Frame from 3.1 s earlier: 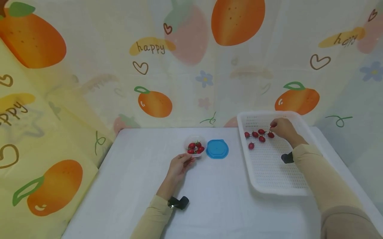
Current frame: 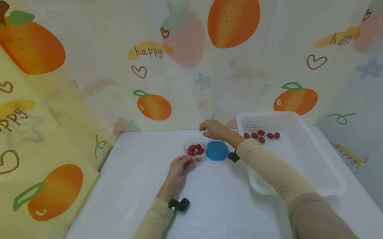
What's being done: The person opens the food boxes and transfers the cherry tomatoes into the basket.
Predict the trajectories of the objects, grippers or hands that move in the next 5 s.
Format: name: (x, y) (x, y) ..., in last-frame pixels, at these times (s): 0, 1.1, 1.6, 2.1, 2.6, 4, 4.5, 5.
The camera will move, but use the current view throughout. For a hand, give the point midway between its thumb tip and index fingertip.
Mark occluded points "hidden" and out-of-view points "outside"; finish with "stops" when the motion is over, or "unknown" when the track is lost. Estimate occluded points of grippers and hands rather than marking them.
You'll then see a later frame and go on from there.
small bunch of cherry tomatoes: (198, 147) hidden hidden hidden (190, 147) (200, 129) (211, 121) (233, 117)
right hand: (198, 133) (189, 151) (189, 150) (189, 150) (189, 149) (195, 132) (207, 123) (229, 118)

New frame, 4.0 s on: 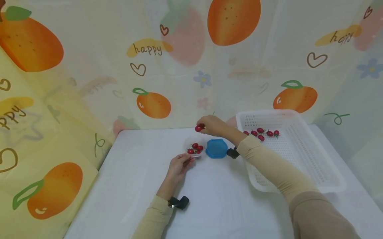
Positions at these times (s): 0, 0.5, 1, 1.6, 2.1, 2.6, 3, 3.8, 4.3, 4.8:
small bunch of cherry tomatoes: (199, 127) (211, 119) (233, 116) (256, 123) (267, 131) (267, 136) stops
right hand: (195, 130) (207, 121) (229, 116) (251, 125) (262, 133) (263, 139) (262, 137) (250, 120) (233, 117) (215, 120)

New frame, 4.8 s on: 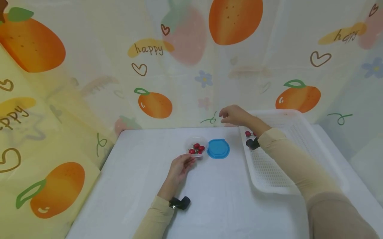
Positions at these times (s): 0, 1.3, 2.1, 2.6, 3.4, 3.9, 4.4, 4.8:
small bunch of cherry tomatoes: (192, 151) (192, 151) (191, 150) (191, 150) (193, 144) (200, 137) (206, 129) (212, 124)
right hand: (216, 120) (188, 147) (187, 153) (189, 153) (188, 146) (194, 139) (200, 130) (206, 126)

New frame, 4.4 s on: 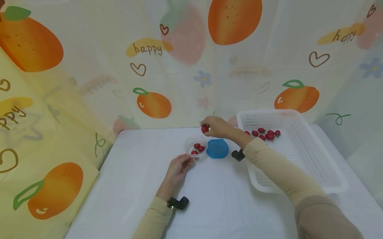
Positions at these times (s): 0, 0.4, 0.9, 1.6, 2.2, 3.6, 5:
small bunch of cherry tomatoes: (205, 129) (211, 124) (222, 119) (246, 112) (267, 120) (276, 132) hidden
right hand: (199, 130) (205, 126) (215, 120) (239, 113) (261, 121) (274, 137) (233, 118)

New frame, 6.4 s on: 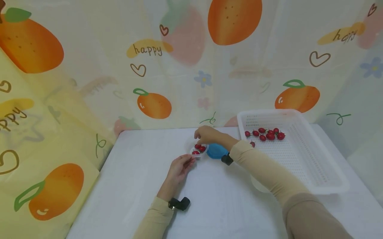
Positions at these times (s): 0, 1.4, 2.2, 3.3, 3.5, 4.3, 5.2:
small bunch of cherry tomatoes: (196, 153) (193, 150) (196, 144) (208, 130) (212, 125) (237, 121) (255, 130)
right hand: (192, 141) (190, 152) (191, 146) (201, 132) (206, 128) (230, 122) (248, 132)

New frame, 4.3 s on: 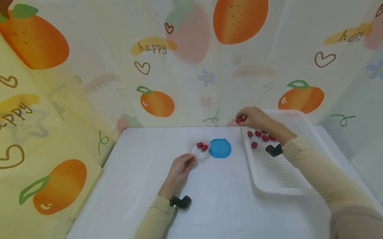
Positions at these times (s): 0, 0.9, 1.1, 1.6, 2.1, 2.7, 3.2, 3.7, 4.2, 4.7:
small bunch of cherry tomatoes: (240, 120) (258, 130) (259, 134) (263, 142) stops
right hand: (233, 122) (251, 132) (253, 136) (255, 143) (255, 144) (252, 132) (237, 123) (221, 124) (205, 133) (197, 140)

